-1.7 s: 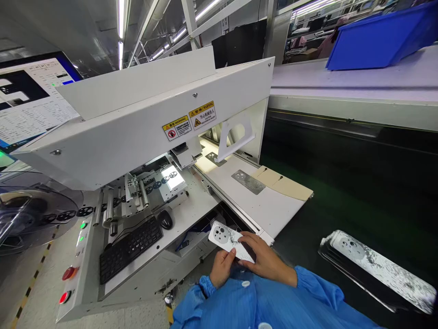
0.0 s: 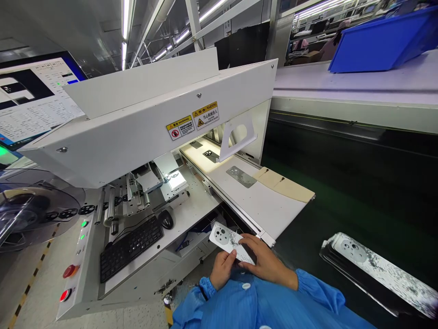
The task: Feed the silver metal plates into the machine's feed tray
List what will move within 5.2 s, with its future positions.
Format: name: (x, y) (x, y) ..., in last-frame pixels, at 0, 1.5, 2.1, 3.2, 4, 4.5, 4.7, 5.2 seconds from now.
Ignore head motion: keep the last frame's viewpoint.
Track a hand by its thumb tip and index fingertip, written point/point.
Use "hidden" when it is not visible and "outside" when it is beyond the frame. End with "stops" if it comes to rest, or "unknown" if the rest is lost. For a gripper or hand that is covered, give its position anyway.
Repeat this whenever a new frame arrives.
silver patterned metal plate: (233, 242) (234, 241) (241, 229) (270, 197) (269, 189) stops
small stack of silver plates: (385, 272) (385, 272) (385, 272) (385, 272) (385, 272) (378, 266) stops
left hand: (235, 249)/(238, 265) (236, 247)/(239, 264) (236, 247)/(241, 261) (236, 247)/(241, 260) (234, 246)/(239, 258) (247, 250)/(249, 262) (250, 249)/(251, 261) (252, 248)/(254, 261)
right hand: (240, 264)/(237, 242) (240, 263)/(237, 241) (249, 247)/(247, 230) (258, 214)/(261, 203) (273, 211)/(272, 200) (359, 274)/(363, 245) (363, 275)/(357, 243) (364, 272)/(361, 243)

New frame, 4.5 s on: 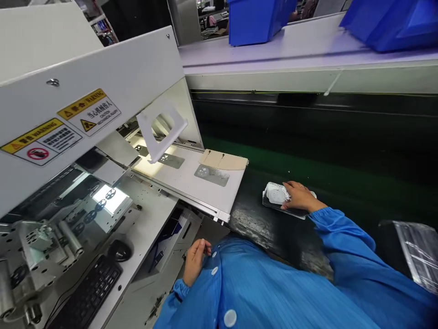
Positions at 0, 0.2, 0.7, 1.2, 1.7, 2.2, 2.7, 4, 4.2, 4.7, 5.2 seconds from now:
silver patterned metal plate: hidden hidden hidden hidden hidden hidden hidden (175, 259) (175, 258) (185, 240) (209, 201)
small stack of silver plates: (289, 196) (288, 195) (288, 195) (287, 194) (286, 194) (263, 204) (180, 252) (146, 295) (148, 294) (157, 281) (162, 270)
left hand: (204, 239)/(210, 247) (206, 237)/(212, 245) (208, 234)/(214, 243) (206, 235)/(213, 244) (204, 237)/(211, 245) (207, 237)/(211, 235) (197, 246)/(197, 235) (168, 257)/(171, 246) (171, 257)/(171, 244) (174, 255)/(178, 240) (177, 251)/(183, 239)
right hand: (282, 205)/(280, 184) (284, 204)/(277, 184) (284, 202)/(279, 183) (283, 200)/(278, 182) (284, 200)/(279, 182) (254, 200)/(248, 178) (184, 239)/(178, 210) (195, 245)/(207, 242) (196, 241)/(207, 241) (204, 224)/(210, 227) unknown

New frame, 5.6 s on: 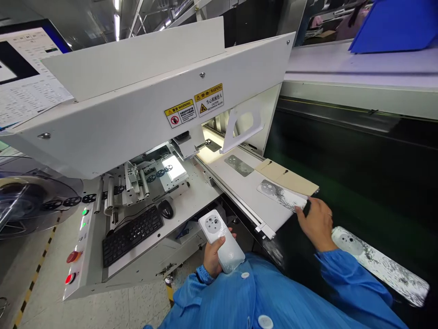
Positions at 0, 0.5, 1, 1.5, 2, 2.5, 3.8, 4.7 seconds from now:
silver patterned metal plate: (282, 196) (284, 196) (289, 197) (274, 191) (254, 182) stops
right hand: (295, 205)/(303, 198) (262, 209)/(265, 198) (264, 209)/(270, 199) unknown

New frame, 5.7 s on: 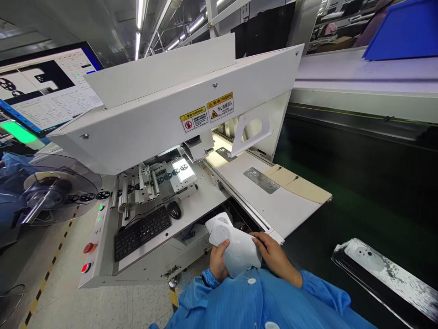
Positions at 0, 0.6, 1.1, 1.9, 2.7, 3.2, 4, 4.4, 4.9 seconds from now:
silver patterned metal plate: (240, 246) (235, 248) (235, 248) (233, 247) (235, 244) (237, 244) (290, 205) (291, 200) (294, 200)
left hand: (228, 238)/(228, 231) (231, 240)/(230, 231) (233, 240)/(229, 229) (232, 240)/(229, 229) (233, 240)/(230, 227) (232, 240)/(228, 228) (237, 240)/(236, 228) stops
right hand: (252, 237)/(246, 234) (244, 264)/(239, 233) (246, 262)/(241, 233) (245, 262)/(240, 234) (245, 261)/(241, 235) (246, 262)/(240, 235) (293, 217)/(295, 205) (271, 222)/(272, 208) (275, 221)/(277, 209)

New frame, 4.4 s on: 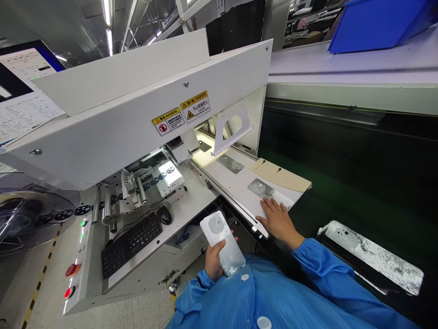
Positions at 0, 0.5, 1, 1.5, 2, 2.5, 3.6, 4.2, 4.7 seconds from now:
silver patterned metal plate: (271, 195) (274, 194) (273, 191) (232, 174) stops
left hand: (226, 238)/(225, 226) (226, 237)/(226, 227) (224, 238)/(225, 226) (224, 237)/(225, 226) (224, 239)/(229, 230) stops
right hand: (258, 215)/(259, 202) (261, 215)/(263, 202) (262, 212)/(265, 199) (253, 219)/(251, 209) (237, 243)/(232, 235) (237, 247)/(230, 242) stops

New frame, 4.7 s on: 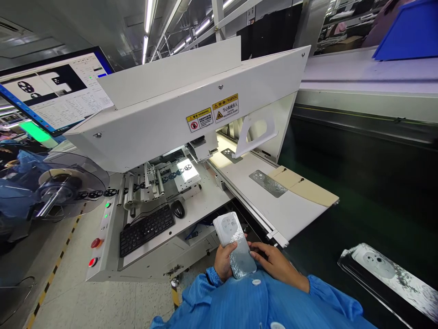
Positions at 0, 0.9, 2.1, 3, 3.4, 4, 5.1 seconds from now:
silver patterned metal plate: (237, 243) (237, 243) (239, 245) (240, 241) (260, 230) (301, 211) (294, 205)
left hand: (237, 241)/(244, 235) (235, 240)/(239, 234) (236, 240)/(234, 230) (238, 240)/(232, 227) (239, 239)/(237, 229) (240, 238)/(239, 228) (241, 238)/(242, 231)
right hand: (250, 251)/(243, 244) (250, 250)/(243, 248) (250, 260)/(246, 236) (251, 258)/(248, 235) (267, 244)/(265, 224) (307, 223)/(309, 213) (275, 219)/(281, 208)

